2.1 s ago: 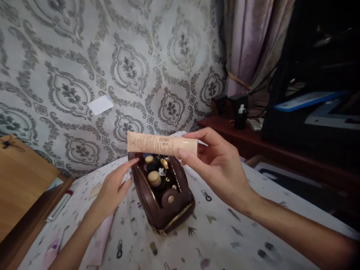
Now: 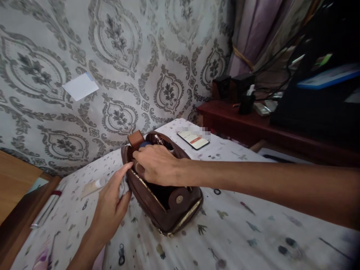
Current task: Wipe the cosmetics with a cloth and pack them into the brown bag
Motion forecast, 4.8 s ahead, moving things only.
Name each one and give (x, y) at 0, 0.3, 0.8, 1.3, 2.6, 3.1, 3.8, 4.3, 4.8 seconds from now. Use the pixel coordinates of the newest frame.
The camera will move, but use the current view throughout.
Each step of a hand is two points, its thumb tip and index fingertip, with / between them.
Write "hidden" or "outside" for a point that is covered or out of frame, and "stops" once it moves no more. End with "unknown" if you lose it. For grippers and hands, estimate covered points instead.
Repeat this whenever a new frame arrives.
beige cosmetic tube: (139, 169) (137, 157) (138, 152) (142, 160) (139, 153) (138, 149) (142, 165) (142, 158) (143, 158)
right hand: (140, 166)/(140, 164) (137, 156)/(135, 155) (138, 143)/(138, 145) (143, 157)/(143, 158) (137, 142)/(136, 140) (138, 144)/(134, 142) (142, 165)/(143, 165) (144, 155)/(147, 158) (151, 157)/(147, 154)

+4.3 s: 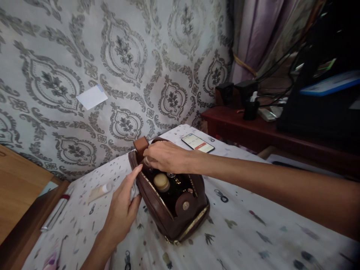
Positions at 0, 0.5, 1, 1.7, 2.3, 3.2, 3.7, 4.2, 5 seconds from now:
white wiping cloth: (134, 192) (134, 193) (134, 192) (134, 190) (130, 196) hidden hidden outside (65, 248)
silver bottle with red band: (55, 214) (55, 214) (55, 214) (55, 214) (55, 214) (46, 217) (58, 227) (78, 243) (107, 256)
left hand: (133, 193)/(141, 166) (134, 192)/(140, 166) (134, 192)/(141, 165) (135, 193)/(137, 166) (134, 198)/(128, 170) (49, 220)/(44, 217) unknown
right hand: (150, 161)/(152, 163) (156, 163)/(153, 160) (151, 159)/(146, 160) (153, 153)/(150, 154) (153, 157)/(145, 153) unknown

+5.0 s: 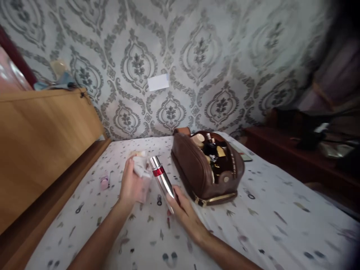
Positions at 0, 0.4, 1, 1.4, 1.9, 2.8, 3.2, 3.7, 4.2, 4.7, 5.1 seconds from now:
white wiping cloth: (141, 168) (140, 176) (137, 177) (139, 176) (143, 179) (150, 187) (150, 191) (150, 195) (153, 199) (150, 201) (151, 197)
silver bottle with red band: (164, 184) (153, 193) (150, 195) (154, 186) (156, 183) (159, 185) (154, 182) (154, 181) (154, 180) (153, 181) (149, 198)
left hand: (132, 156)/(138, 155) (143, 163)/(143, 174) (144, 168)/(145, 172) (135, 161)/(142, 156) (137, 164)/(143, 161) (140, 166)/(155, 169) (150, 170)/(151, 169) (150, 174)/(154, 175) (154, 179)/(158, 179) (154, 179)/(160, 176) (157, 215)/(158, 205)
right hand: (167, 194)/(165, 196) (162, 203)/(160, 205) (164, 193)/(167, 210) (167, 189)/(169, 201) (166, 194)/(164, 190) (168, 188)/(164, 197) (159, 205)/(159, 200) (159, 207)/(157, 200) (161, 202)/(155, 199) (161, 201)/(158, 214) (167, 196)/(167, 186)

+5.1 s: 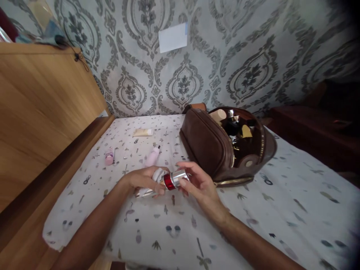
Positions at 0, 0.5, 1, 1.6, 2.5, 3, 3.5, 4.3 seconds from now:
white wiping cloth: (158, 176) (149, 169) (142, 157) (160, 164) (163, 168) (155, 154) (150, 154) (162, 160)
silver bottle with red band: (161, 184) (166, 175) (168, 159) (168, 160) (169, 162) (177, 155) (176, 155) (174, 160)
left hand: (164, 195)/(165, 184) (158, 184)/(163, 169) (148, 142)/(148, 149) (156, 149)/(168, 153) (160, 153)/(157, 154) (154, 147)/(156, 141) (151, 152)/(147, 141) (157, 149)/(160, 149)
right hand: (177, 177)/(176, 166) (178, 172)/(179, 169) (183, 171)/(187, 167) (174, 176)/(180, 174) (173, 180)/(180, 175) (184, 169)/(190, 168) (183, 171)/(190, 169) (176, 178)/(179, 161)

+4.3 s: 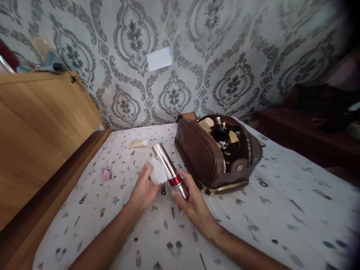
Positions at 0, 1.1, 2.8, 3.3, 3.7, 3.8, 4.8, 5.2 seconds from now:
white wiping cloth: (157, 172) (146, 169) (171, 173) (214, 153) (236, 136) (229, 126) (243, 106) (211, 132)
silver bottle with red band: (170, 170) (163, 182) (203, 188) (250, 185) (264, 164) (248, 152) (303, 126) (319, 112)
left hand: (152, 161)/(155, 161) (151, 161)/(152, 162) (180, 153)/(175, 165) (222, 135)/(209, 140) (250, 113)/(219, 112) (244, 104)/(217, 102) (259, 82)/(245, 83) (222, 128)/(218, 119)
right hand: (173, 189)/(175, 170) (167, 195)/(167, 179) (222, 210)/(226, 177) unknown

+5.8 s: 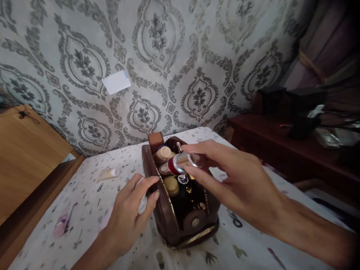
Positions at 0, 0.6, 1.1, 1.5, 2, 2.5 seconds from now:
white wiping cloth: (142, 201) (141, 201) (142, 202) (147, 199) (139, 203) (103, 222)
silver bottle with red band: (175, 164) (163, 164) (168, 166) (169, 167) (168, 169) (159, 185)
left hand: (154, 191)/(160, 180) (153, 191)/(159, 180) (153, 191)/(159, 181) (158, 189)/(162, 179) (151, 193)/(153, 181) (105, 206)/(111, 201)
right hand: (187, 162)/(178, 155) (167, 165)/(162, 163) (176, 168)/(165, 161) (177, 171)/(175, 169) (176, 172)/(171, 168) (180, 195)/(169, 183)

